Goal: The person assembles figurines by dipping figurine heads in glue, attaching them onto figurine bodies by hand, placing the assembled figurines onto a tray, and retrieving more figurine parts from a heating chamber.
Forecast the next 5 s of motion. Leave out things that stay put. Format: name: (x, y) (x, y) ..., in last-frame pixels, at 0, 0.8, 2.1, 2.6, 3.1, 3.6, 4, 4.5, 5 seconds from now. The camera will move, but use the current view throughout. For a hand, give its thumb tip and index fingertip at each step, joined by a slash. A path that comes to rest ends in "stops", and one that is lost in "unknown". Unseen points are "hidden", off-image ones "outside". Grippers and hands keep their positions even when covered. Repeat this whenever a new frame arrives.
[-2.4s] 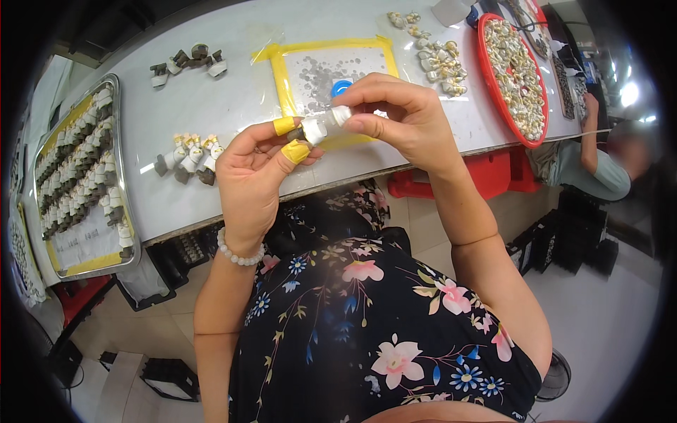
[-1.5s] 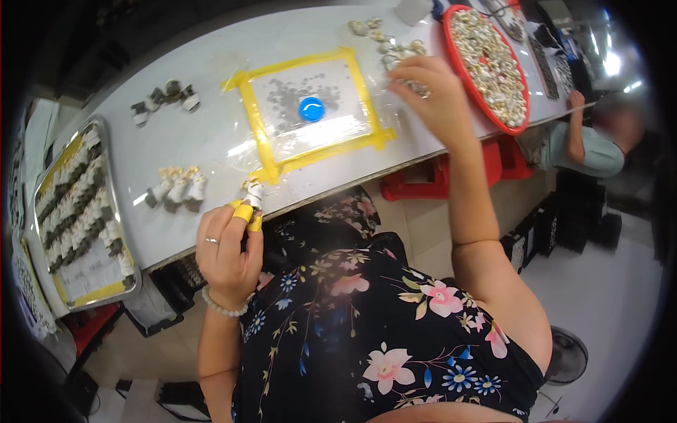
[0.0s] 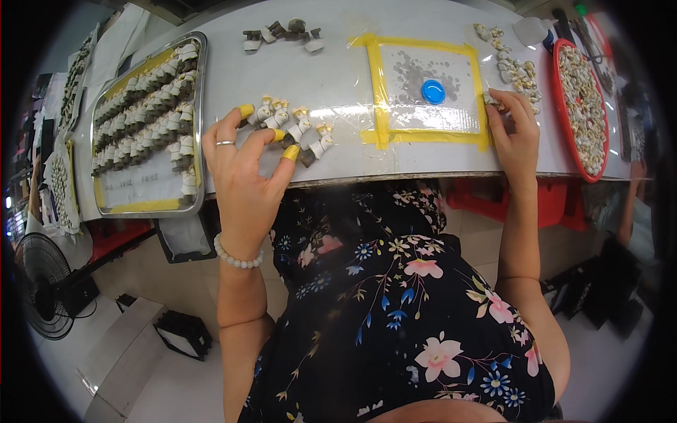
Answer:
white and dark figurine body: (312, 153) (304, 153) (289, 154) (288, 148) (291, 147) (303, 142) (300, 140) (166, 175) (175, 173)
white and gold figurine head: (325, 136) (314, 138) (302, 137) (302, 132) (307, 132) (318, 132) (315, 127) (166, 159) (174, 158)
bunch of assembled chef figurines: (275, 119) (270, 121) (268, 122) (268, 117) (272, 114) (278, 110) (271, 109) (148, 174) (154, 173)
left hand: (281, 155)/(271, 137) (303, 172)/(288, 153) (299, 161)/(252, 110) (294, 154)/(255, 101) (295, 152)/(263, 107) (297, 151)/(287, 118) (299, 151)/(282, 115) (171, 178)/(147, 169) (172, 181)/(146, 175)

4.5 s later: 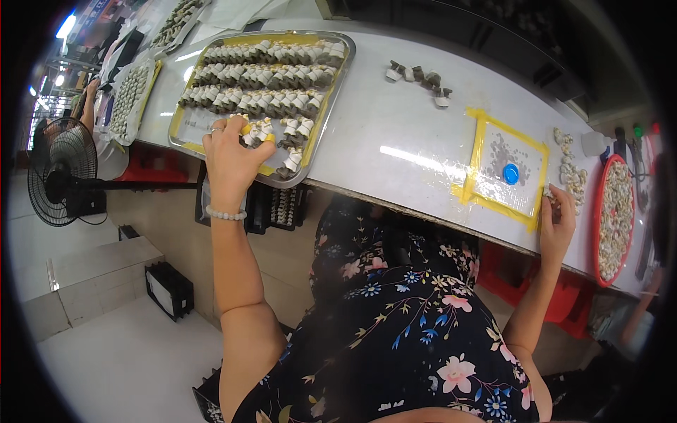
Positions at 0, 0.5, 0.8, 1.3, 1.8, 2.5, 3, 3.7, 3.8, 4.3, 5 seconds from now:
white and dark figurine body: (442, 98) (442, 98) (442, 98) (442, 98) (436, 118) (468, 180) (488, 182) (490, 189) (491, 191) (403, 139) (403, 139)
white and gold figurine head: (549, 192) (548, 193) (549, 193) (549, 192) (528, 194) (512, 173) (518, 178) (490, 188) (489, 188) (410, 127) (410, 127)
white and dark figurine body: (432, 81) (432, 81) (432, 81) (432, 81) (432, 81) (432, 81) (432, 81) (432, 81) (432, 81) (432, 81) (443, 113)
white and gold figurine head: hidden hidden hidden hidden hidden hidden hidden hidden hidden (563, 176) (546, 185)
left hand: (266, 146)/(245, 127) (267, 149)/(243, 131) (248, 161)/(232, 143) (317, 149)/(312, 123) (420, 128)/(434, 111) (451, 177)/(464, 168) (472, 182)/(479, 175) (474, 187)/(476, 181) (470, 189)/(472, 184) (389, 144)/(381, 118) (431, 119)/(442, 108)
right hand: (547, 199)/(552, 188) (547, 200)/(552, 188) (549, 200)/(553, 189) (542, 200)/(548, 188) (525, 203)/(531, 187) (516, 180)/(514, 162) (518, 187)/(516, 167) (499, 198)/(496, 175) (499, 200)/(496, 177) (567, 189)/(568, 176) (547, 194)/(551, 182)

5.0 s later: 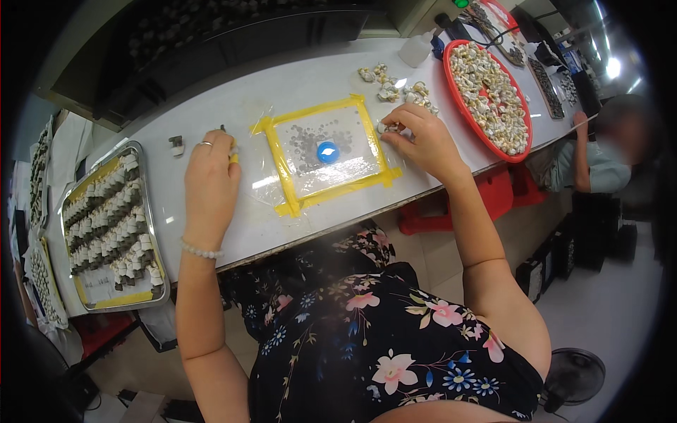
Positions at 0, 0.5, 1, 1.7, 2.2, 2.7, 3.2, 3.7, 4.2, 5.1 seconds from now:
white and dark figurine body: (232, 151) (269, 176) (303, 183) (308, 193) (309, 194) (311, 195) (229, 220) (223, 219) (216, 217) (216, 217)
white and gold figurine head: (383, 128) (332, 149) (330, 156) (320, 183) (321, 186) (320, 186) (229, 203) (225, 202) stops
white and dark figurine body: (190, 137) (190, 137) (190, 137) (190, 137) (190, 137) (190, 137) (190, 137) (241, 151) (271, 183) (283, 200)
white and gold figurine head: hidden hidden hidden hidden hidden hidden (391, 94) (362, 139) (362, 153) (332, 149)
left hand: (228, 162)/(231, 146) (268, 188)/(262, 168) (299, 195)/(296, 174) (303, 202)/(300, 186) (304, 204)/(301, 188) (305, 205)/(302, 190) (233, 232)/(225, 223) (241, 175)/(231, 152) (279, 195)/(272, 169) (286, 209)/(281, 177)
right hand: (389, 135)/(386, 121) (341, 155)/(334, 146) (339, 161)/(331, 148) (332, 189)/(320, 176) (333, 192)/(323, 178) (332, 195)/(321, 180) (397, 99)/(398, 87) (373, 144)/(370, 130) (365, 163)/(360, 145) (344, 158)/(335, 145)

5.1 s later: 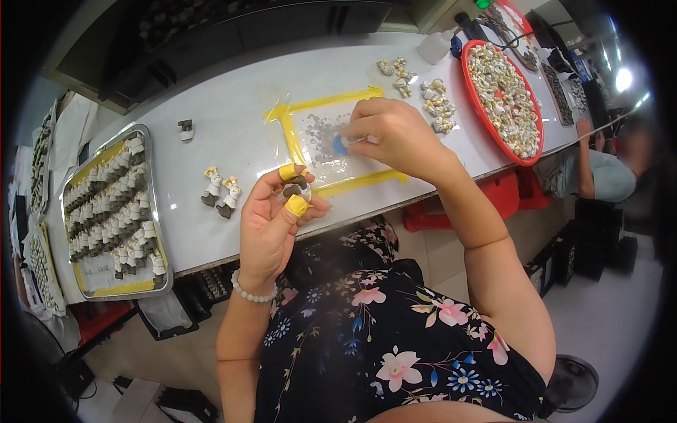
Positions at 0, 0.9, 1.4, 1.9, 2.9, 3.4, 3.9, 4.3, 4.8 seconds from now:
white and dark figurine body: (297, 190) (321, 186) (327, 191) (262, 202) (258, 205) stops
white and gold figurine head: (348, 141) (338, 179) (338, 187) (271, 189) stops
white and dark figurine body: (186, 130) (186, 130) (186, 130) (186, 130) (301, 191) (334, 185) (333, 183) (334, 187) (330, 212)
white and gold figurine head: hidden hidden hidden (402, 82) (354, 141) (347, 142) (349, 160) (346, 181) (344, 206)
left hand: (300, 200)/(296, 166) (317, 204)/(307, 178) (323, 204)/(317, 189) (266, 221)/(258, 210) (299, 205)/(285, 168) (332, 201)/(323, 177) (329, 199)/(318, 174) (330, 201)/(322, 180) (327, 227)/(324, 212)
right hand: (360, 150)/(351, 137) (345, 195)/(339, 172) (346, 200)/(337, 179) (402, 89)/(407, 77) (366, 145)/(357, 132) (360, 147)/(347, 136) (358, 169)/(348, 150) (357, 189)/(344, 170) (363, 203)/(346, 184)

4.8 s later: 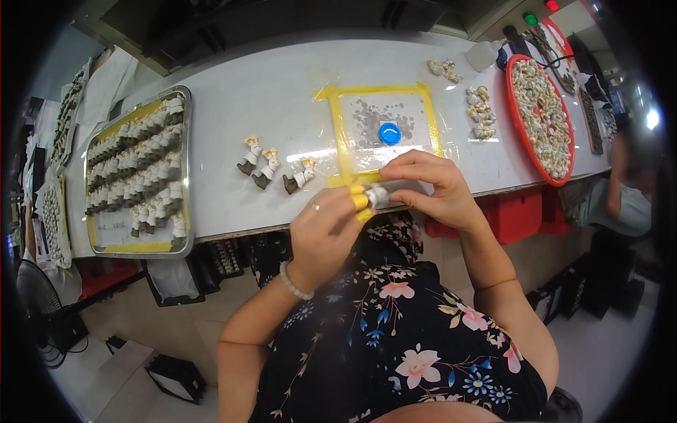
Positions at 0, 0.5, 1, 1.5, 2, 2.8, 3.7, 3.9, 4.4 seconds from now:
white and gold figurine head: (253, 145) (253, 145) (253, 145) (253, 145) (253, 145) (243, 148) (260, 145) (261, 145) (118, 191)
white and gold figurine head: (271, 158) (271, 158) (268, 159) (266, 161) (268, 158) (262, 161) (274, 154) (276, 154) (138, 191)
white and dark figurine body: (295, 182) (295, 182) (278, 180) (272, 187) (264, 186) hidden hidden hidden hidden
white and gold figurine head: (308, 166) (308, 166) (286, 168) (282, 176) (277, 174) (272, 173) (294, 172) (297, 173) (149, 193)
white and dark figurine body: (367, 198) (313, 193) (293, 189) (286, 198) (280, 200) (268, 194) (291, 187) (293, 188) (151, 216)
white and gold figurine head: (381, 195) (322, 177) (299, 175) (295, 184) (293, 186) (282, 180) (300, 179) (303, 181) (156, 200)
left hand: (360, 213)/(360, 197) (312, 200)/(294, 185) (296, 204)/(280, 189) (289, 210)/(272, 192) (285, 209)/(249, 182) (281, 196)/(260, 162) (292, 195)/(282, 166) (293, 196)/(283, 167) (167, 214)/(141, 201)
right hand: (399, 194)/(385, 172) (409, 172)/(403, 151) (411, 170)/(403, 150) (410, 168)/(404, 150) (411, 168)/(403, 151) (409, 164)/(403, 150) (415, 161)/(408, 147) stops

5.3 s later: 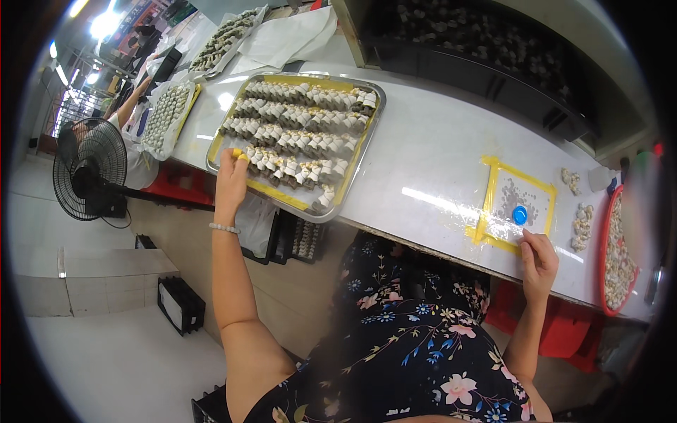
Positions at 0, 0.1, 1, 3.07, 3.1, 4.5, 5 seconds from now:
handful of figurine bodies: hidden hidden hidden (506, 58) (509, 55) (444, 136) (454, 149)
left hand: (246, 161)/(240, 153) (237, 155)/(232, 146) (462, 70)/(449, 49) (511, 46)/(507, 43) (514, 45)/(509, 42) (444, 162)/(432, 116) (434, 168)/(422, 128)
right hand: (522, 244)/(522, 231) (530, 247)/(530, 234) (499, 67)/(508, 71) (511, 37)/(510, 43) (512, 35)/(511, 41) (444, 136)/(449, 111) (552, 179)/(553, 160)

